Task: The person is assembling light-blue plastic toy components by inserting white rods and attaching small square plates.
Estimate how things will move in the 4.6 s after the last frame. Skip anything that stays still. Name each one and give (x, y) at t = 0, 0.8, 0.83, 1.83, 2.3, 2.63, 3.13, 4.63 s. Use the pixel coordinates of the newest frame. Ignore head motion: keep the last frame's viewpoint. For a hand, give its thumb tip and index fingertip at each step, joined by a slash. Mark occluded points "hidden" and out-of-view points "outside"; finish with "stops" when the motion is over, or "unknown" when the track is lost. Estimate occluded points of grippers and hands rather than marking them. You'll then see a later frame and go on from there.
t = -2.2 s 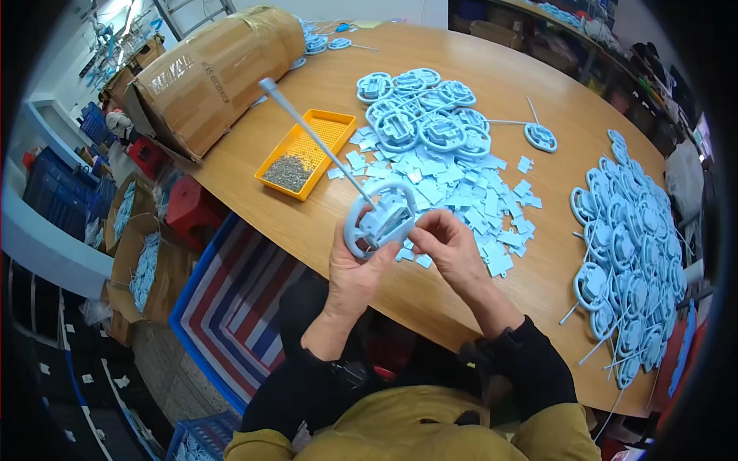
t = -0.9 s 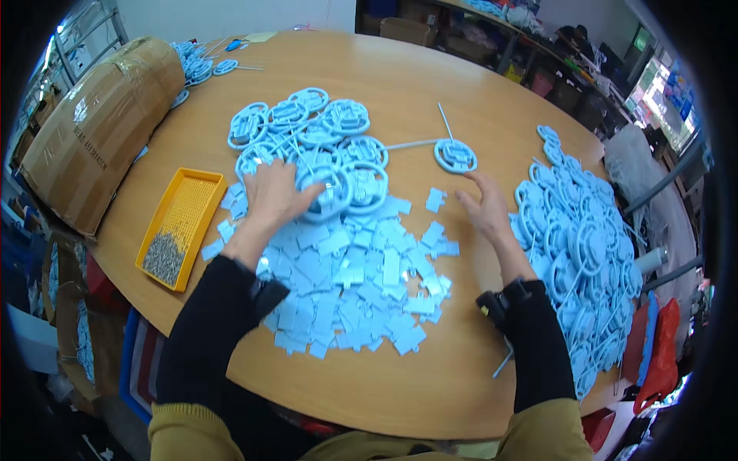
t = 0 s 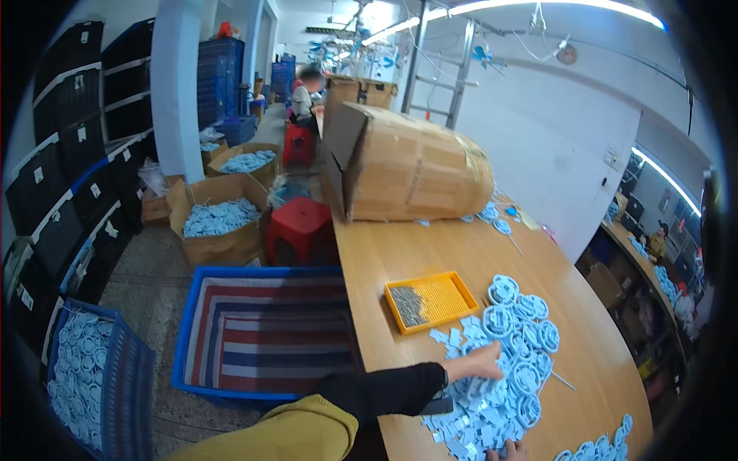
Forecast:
light-blue ring with rod: (494, 362) (389, 294) (388, 286) (387, 356) (420, 399) (458, 417) hidden hidden
light-blue ring with rod: (527, 410) (527, 410) (527, 410) (527, 410) (527, 410) (527, 410) (527, 410) (460, 368)
small light-blue square plate: hidden hidden hidden (393, 378) (418, 413) hidden hidden hidden
left hand: (499, 377)/(496, 358) (382, 280)/(393, 270) (381, 269)/(391, 258) (374, 355)/(383, 320) (405, 411)/(423, 370) (445, 433)/(463, 390) (418, 404)/(431, 374) (447, 379)/(453, 361)
right hand: (493, 453)/(511, 441) (496, 418)/(500, 412) (495, 415)/(501, 408) (411, 387)/(412, 380) (432, 415)/(447, 395) (459, 433)/(464, 417) (548, 458)/(553, 445) (502, 419)/(507, 414)

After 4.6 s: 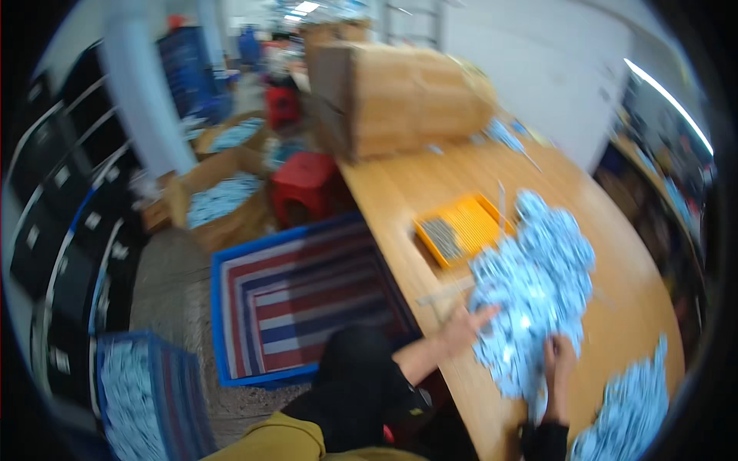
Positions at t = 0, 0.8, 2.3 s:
light-blue ring with rod: (494, 294) (493, 316) hidden
left hand: (490, 311)/(490, 290) (508, 330)/(512, 306) outside/(569, 371)
right hand: (546, 341)/(550, 335) (521, 332)/(519, 329) unknown

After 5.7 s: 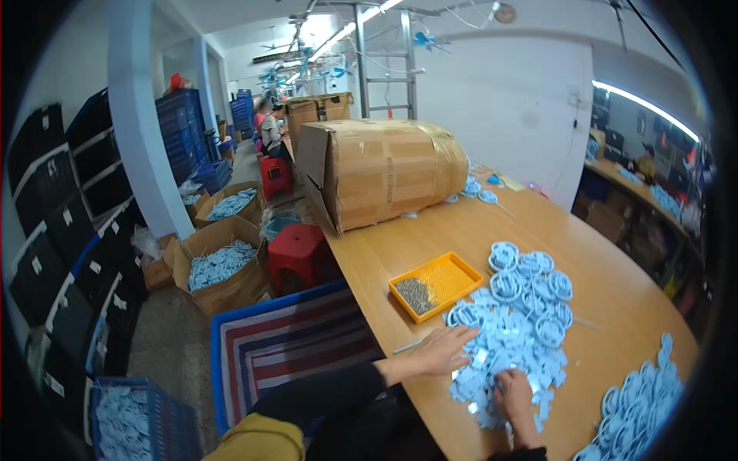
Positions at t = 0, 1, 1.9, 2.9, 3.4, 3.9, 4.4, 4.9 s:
light-blue ring with rod: (465, 318) (495, 354) (486, 356) (613, 402) hidden hidden hidden hidden
light-blue ring with rod: (506, 286) (506, 286) (506, 286) (506, 286) (506, 286) (507, 284) (470, 298) (322, 261)
left hand: (463, 361)/(474, 333) (492, 375)/(503, 340) (479, 376)/(490, 343) (459, 327)/(461, 296) (450, 311)/(460, 290) (502, 296)/(494, 277) (463, 295)/(459, 285) (325, 267)/(328, 256)
right hand: (498, 387)/(498, 379) (507, 367)/(511, 355) (490, 369)/(511, 347) (596, 409)/(600, 404) (538, 321)/(547, 306) (523, 322)/(529, 302) (499, 367)/(507, 345) (499, 380)/(504, 370)

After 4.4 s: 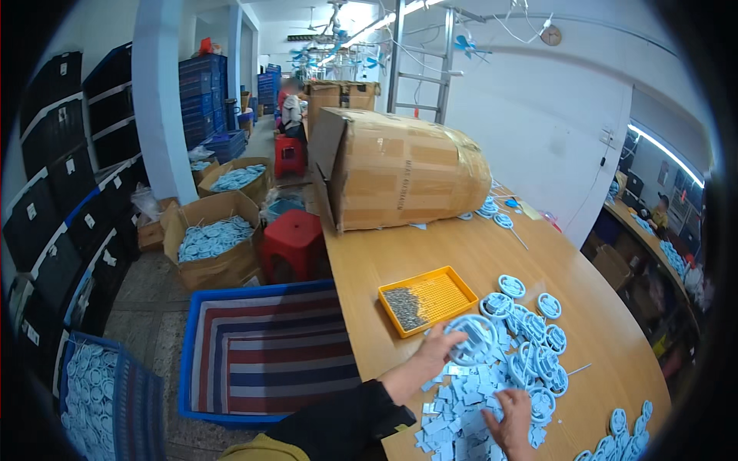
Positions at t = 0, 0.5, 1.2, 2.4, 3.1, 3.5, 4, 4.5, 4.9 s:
light-blue ring with rod: (470, 340) (305, 274) (446, 378) (447, 393) (472, 421) (491, 443) (486, 449) (493, 453) hidden
small light-blue square plate: hidden hidden hidden (445, 401) (465, 422) (479, 447) (475, 446) (471, 446) hidden
left hand: (462, 332)/(459, 318) (310, 277)/(316, 262) (446, 378)/(451, 363) (440, 399)/(449, 374) (463, 426)/(471, 403) (480, 439)/(488, 422) (468, 446)/(475, 425) (467, 455)/(480, 426) (456, 439)/(474, 405)
right hand: (482, 415)/(496, 394) (478, 426)/(486, 418) (515, 407)/(508, 413) (461, 395)/(468, 376) (474, 429)/(486, 410) (488, 450)/(495, 434) (474, 454)/(477, 443) (482, 453)/(483, 445) (573, 451)/(581, 443)

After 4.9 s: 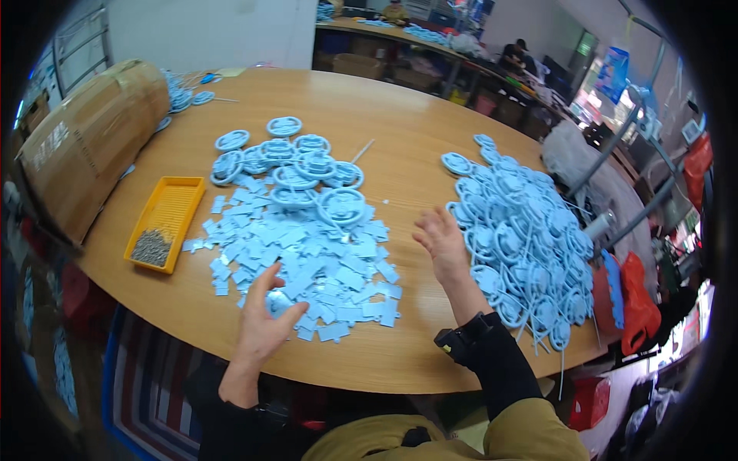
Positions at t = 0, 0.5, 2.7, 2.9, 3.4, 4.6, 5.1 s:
light-blue ring with rod: (343, 207) (328, 199) (274, 274) (272, 272) (316, 274) (431, 175) (431, 175)
light-blue ring with rod: (294, 198) (294, 198) (294, 198) (294, 198) (294, 198) (297, 202) (298, 240)
small light-blue square plate: hidden hidden (280, 286) (279, 282) (319, 285) hidden hidden
left hand: (295, 307)/(271, 266) (304, 290)/(275, 255) (273, 292)/(261, 262) (271, 288)/(257, 262) (288, 302)/(260, 259) (274, 260)/(282, 250) (273, 274)/(274, 266)
right hand: (430, 217)/(431, 204) (331, 196)/(330, 194) (287, 277)/(287, 247) (285, 276)/(292, 245) (344, 271)/(347, 265) (303, 232)/(305, 193) (346, 273)/(347, 245)

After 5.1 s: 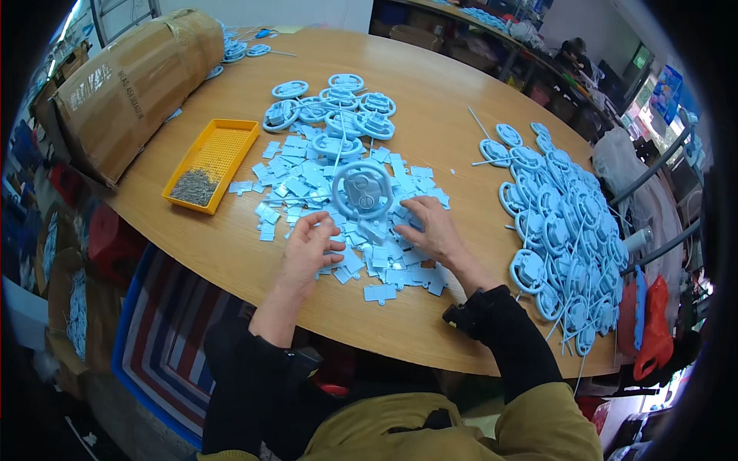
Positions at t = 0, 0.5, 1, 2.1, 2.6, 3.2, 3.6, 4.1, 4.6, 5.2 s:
light-blue ring with rod: (362, 190) (345, 175) (295, 204) (301, 204) (310, 206) (324, 212) (353, 226) hidden hidden hidden
light-blue ring with rod: (338, 145) (338, 145) (338, 145) (338, 145) (338, 145) (338, 145) (338, 145) (338, 145) (339, 133) (335, 200)
small light-blue square plate: hidden hidden hidden (323, 212) (326, 217) (335, 222) (352, 235) hidden hidden hidden
left hand: (331, 221)/(331, 214) (334, 222)/(328, 214) (295, 200)/(289, 195) (315, 217)/(291, 201) (316, 221)/(294, 199) (337, 233)/(311, 204) (360, 248)/(339, 207) (327, 220)/(306, 187) (307, 214)/(287, 192) (340, 217)/(332, 197)
right hand: (401, 233)/(406, 205) (359, 199)/(356, 168) (373, 255)/(369, 233) (334, 214)/(335, 214) (339, 199)/(343, 179) (352, 208)/(347, 199) (374, 230)/(372, 225) (437, 188)/(435, 179) (355, 154)/(353, 139) (390, 222)/(394, 199)

